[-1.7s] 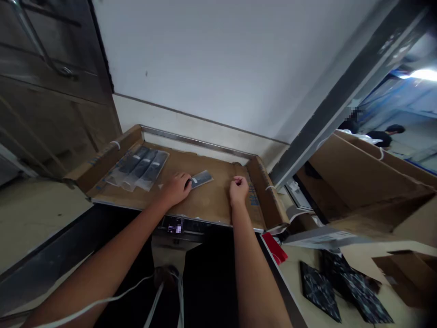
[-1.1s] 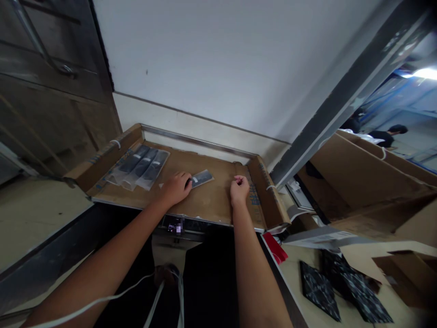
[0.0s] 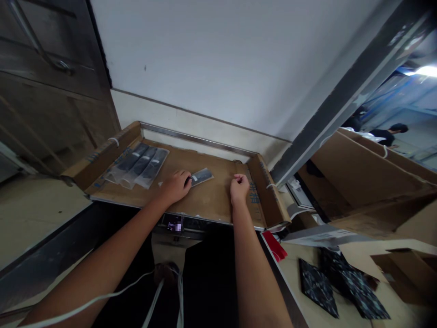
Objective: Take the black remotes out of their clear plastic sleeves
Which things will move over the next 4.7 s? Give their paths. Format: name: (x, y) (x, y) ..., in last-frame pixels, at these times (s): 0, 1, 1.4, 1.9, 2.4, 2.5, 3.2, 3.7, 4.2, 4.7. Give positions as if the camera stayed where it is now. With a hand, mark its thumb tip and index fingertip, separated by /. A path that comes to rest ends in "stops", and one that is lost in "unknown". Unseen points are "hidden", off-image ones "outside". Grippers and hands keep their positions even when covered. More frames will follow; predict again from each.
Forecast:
clear plastic sleeve: (197, 179) (197, 178) (196, 179) (196, 178) (197, 178) (197, 178) (197, 178) (196, 178) (200, 192) (199, 190)
left hand: (190, 180)/(191, 179) (190, 180)/(191, 179) (190, 180)/(191, 179) (190, 180)/(191, 179) (190, 180)/(191, 179) (190, 180)/(191, 179) (190, 180)/(191, 179) (191, 181)/(190, 180) (177, 179)/(179, 180) (178, 177)/(180, 179)
right hand: (235, 182)/(235, 177) (235, 181)/(235, 177) (235, 181)/(235, 177) (235, 181)/(235, 177) (235, 182)/(235, 176) (235, 182)/(235, 176) (235, 181)/(235, 176) (234, 180)/(234, 176) (212, 175)/(218, 175) (198, 207)/(206, 189)

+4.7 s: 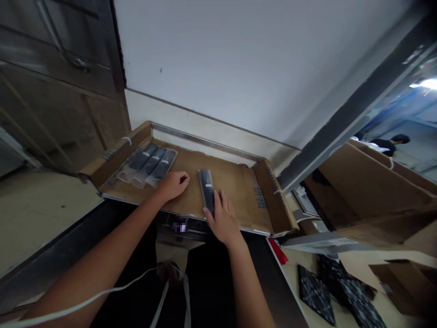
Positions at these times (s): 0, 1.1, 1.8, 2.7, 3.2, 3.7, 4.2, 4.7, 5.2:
black remote: (208, 190) (251, 183) (254, 189) (254, 189) (226, 182) (204, 184) stops
clear plastic sleeve: (208, 193) (254, 189) (256, 196) (256, 196) (230, 190) (209, 188) stops
black remote: (163, 164) (163, 164) (185, 172) (181, 167) (184, 170) (182, 163) (207, 163) (215, 174) (242, 190)
clear plastic sleeve: (161, 169) (161, 169) (184, 174) (184, 172) (183, 174) (184, 167) (203, 164) (222, 147) (178, 180)
left hand: (188, 179)/(189, 181) (188, 179)/(189, 182) (185, 175)/(183, 170) (181, 159)/(186, 158) (184, 160)/(190, 161) (177, 150)/(189, 152) (209, 129)/(213, 138) (226, 104)/(231, 116) (162, 157)/(167, 162)
right hand: (207, 210)/(214, 192) (243, 185)/(240, 178) (219, 182)/(217, 180) (233, 179)/(236, 175) (223, 185)/(223, 181) (195, 181)/(194, 185) (195, 185)/(196, 183) (196, 186)/(201, 185) (231, 199)/(235, 194)

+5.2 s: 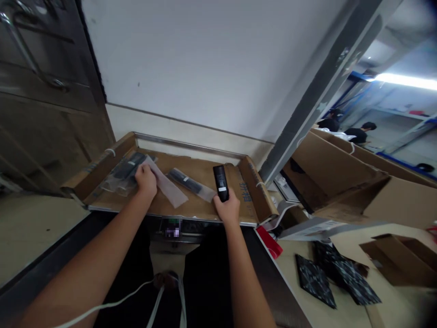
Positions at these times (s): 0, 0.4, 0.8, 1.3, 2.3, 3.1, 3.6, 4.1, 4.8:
black remote: (221, 184) (234, 177) (236, 179) (235, 183) stops
clear plastic sleeve: (166, 184) (171, 189) (171, 191) (173, 189) (178, 184) (190, 180) (192, 181) (194, 182) (194, 179)
left hand: (148, 164)/(153, 168) (159, 165)/(161, 170) (161, 165)/(162, 171) unknown
right hand: (217, 195)/(221, 190) (234, 185)/(242, 178) (239, 187)/(238, 181) (232, 184)/(232, 181) (186, 191)/(187, 188) (214, 181)/(217, 179) (219, 183)/(221, 181) (222, 179)/(220, 183) (227, 180)/(222, 185)

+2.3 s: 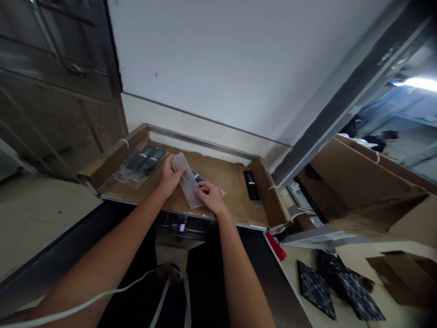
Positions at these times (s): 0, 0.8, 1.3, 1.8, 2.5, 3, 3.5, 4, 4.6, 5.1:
clear plastic sleeve: (188, 180) (200, 178) (202, 178) (205, 180) (204, 176) (205, 175) (205, 176) (207, 178) stops
left hand: (183, 167)/(174, 155) (176, 169)/(181, 163) (181, 170)/(184, 161) (182, 171)/(187, 165) (179, 170)/(184, 162) (180, 168)/(184, 162) (179, 169)/(183, 162) (182, 171)/(187, 164) stops
right hand: (196, 189)/(197, 185) (225, 180)/(228, 178) (230, 182)/(231, 181) (233, 179)/(230, 182) (238, 181)/(232, 185) (233, 184)/(232, 186) (228, 186)/(228, 190) (233, 184)/(232, 186) stops

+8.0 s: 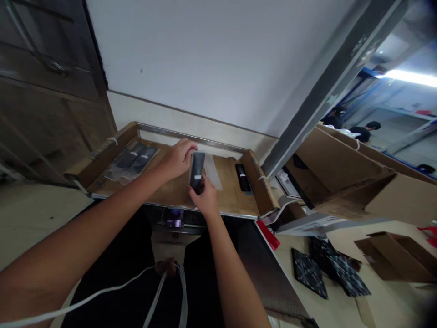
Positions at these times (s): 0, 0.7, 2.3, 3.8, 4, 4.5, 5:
black remote: (197, 171) (202, 172) (236, 173) (232, 173) (232, 171) (233, 176) (233, 176)
clear plastic sleeve: (197, 170) (205, 160) (144, 172) (155, 198) (155, 198) (163, 203) (159, 202)
left hand: (191, 150)/(197, 151) (209, 142)/(210, 137) (170, 159)/(164, 170) (172, 161)/(166, 171) (171, 160)/(167, 170) (181, 167)/(175, 172) (181, 166)/(178, 171)
right hand: (190, 187)/(198, 175) (196, 186)/(197, 183) (231, 180)/(241, 171) (231, 178)/(240, 176) (234, 177)/(237, 175) (170, 179)/(176, 174) (140, 215)/(150, 193)

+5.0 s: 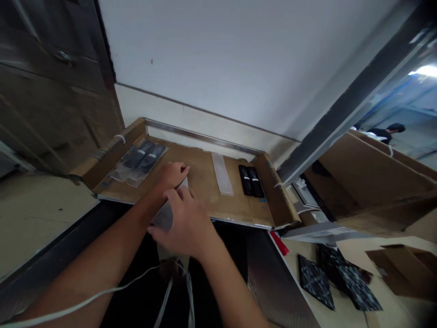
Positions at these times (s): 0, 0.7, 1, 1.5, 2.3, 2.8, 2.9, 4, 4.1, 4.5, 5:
clear plastic sleeve: (167, 209) (199, 195) (214, 185) (212, 168) (193, 166) (210, 193) stops
clear plastic sleeve: (222, 174) (222, 174) (222, 174) (222, 174) (202, 164) (202, 168) (202, 168) hidden hidden hidden hidden
black remote: (152, 158) (152, 158) (152, 158) (152, 158) (152, 158) (155, 154) (157, 155) (200, 162) (213, 167) (218, 168) (217, 171)
clear plastic sleeve: (147, 164) (147, 164) (147, 164) (147, 164) (147, 164) (155, 158) (157, 159) (211, 187) (227, 195) (241, 196) (245, 187)
left hand: (191, 168)/(186, 173) (184, 162)/(181, 167) (182, 158)/(180, 164) (182, 158)/(180, 164) (181, 158)/(180, 165) (168, 159)/(161, 149) (165, 163)/(158, 153) (211, 157)/(203, 153) (222, 151)/(215, 148) (211, 132)/(211, 136) (217, 130)/(214, 139)
right hand: (148, 226)/(159, 200) (220, 200)/(217, 207) (235, 195)/(232, 197) (223, 177)/(232, 172) (203, 176)/(206, 167) (215, 175)/(214, 172) (215, 176)/(214, 172) (201, 183)/(199, 185) (202, 189)/(203, 187) (202, 190)/(202, 186) (202, 185)/(205, 184)

